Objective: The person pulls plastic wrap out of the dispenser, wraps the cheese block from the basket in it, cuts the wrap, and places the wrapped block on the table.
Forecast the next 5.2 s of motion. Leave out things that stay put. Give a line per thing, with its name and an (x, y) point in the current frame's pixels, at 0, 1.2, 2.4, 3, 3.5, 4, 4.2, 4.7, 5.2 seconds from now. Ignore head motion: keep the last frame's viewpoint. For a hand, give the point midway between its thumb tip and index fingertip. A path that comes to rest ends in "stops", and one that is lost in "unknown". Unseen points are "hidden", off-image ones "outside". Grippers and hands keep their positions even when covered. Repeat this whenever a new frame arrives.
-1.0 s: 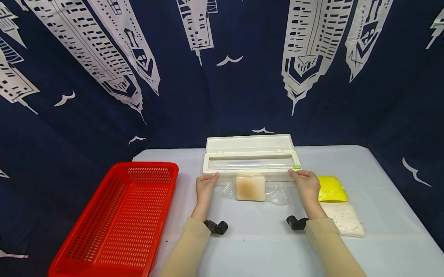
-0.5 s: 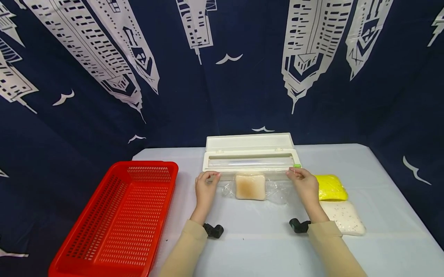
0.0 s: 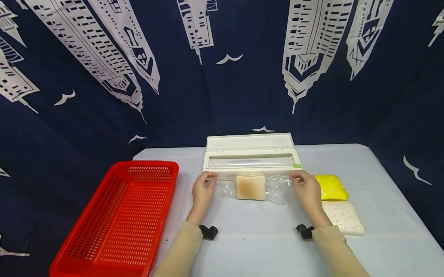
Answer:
toast-colored cheese block: (250, 188) (250, 188) (250, 188) (252, 212) (252, 231) stops
clear plastic wrap sheet: (254, 187) (253, 189) (252, 188) (253, 213) (253, 230) stops
left hand: (221, 177) (218, 180) (229, 183) (227, 197) (225, 218) (226, 215) (228, 217) (226, 221) (225, 217)
right hand: (296, 177) (294, 177) (277, 183) (283, 211) (283, 228) (285, 224) (287, 229) (292, 235) (290, 229)

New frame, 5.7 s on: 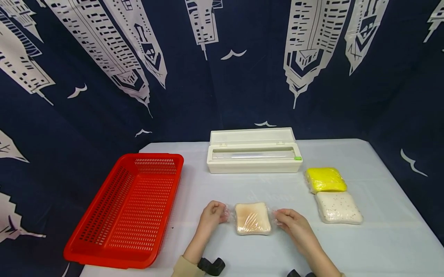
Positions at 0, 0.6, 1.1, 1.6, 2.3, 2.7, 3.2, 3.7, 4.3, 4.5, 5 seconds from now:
toast-colored cheese block: (253, 219) (253, 219) (253, 219) (253, 219) (253, 219) (253, 219) (253, 219) (253, 219) (253, 219) (254, 219) (254, 208)
clear plastic wrap sheet: (253, 219) (253, 217) (252, 218) (252, 218) (253, 218) (252, 218) (252, 218) (252, 218) (253, 219) (254, 219) (254, 208)
left hand: (229, 207) (242, 206) (247, 209) (260, 217) (250, 212) (256, 220) (251, 213) (237, 208) (241, 209) (245, 211) (249, 205)
right hand: (279, 213) (273, 211) (260, 226) (254, 234) (267, 217) (262, 220) (263, 222) (260, 224) (274, 208) (271, 209) (273, 201)

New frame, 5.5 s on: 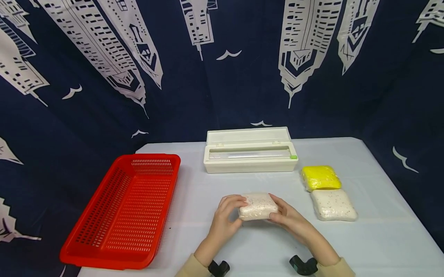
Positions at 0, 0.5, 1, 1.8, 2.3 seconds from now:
toast-colored cheese block: (257, 207) (263, 212) (297, 221) (351, 241) (349, 238)
clear plastic wrap sheet: (257, 207) (263, 212) (297, 221) (351, 241) (350, 238)
left hand: (249, 211) (251, 211) (243, 202) (240, 201) (236, 201)
right hand: (272, 202) (273, 209) (308, 219) (368, 240) (364, 236)

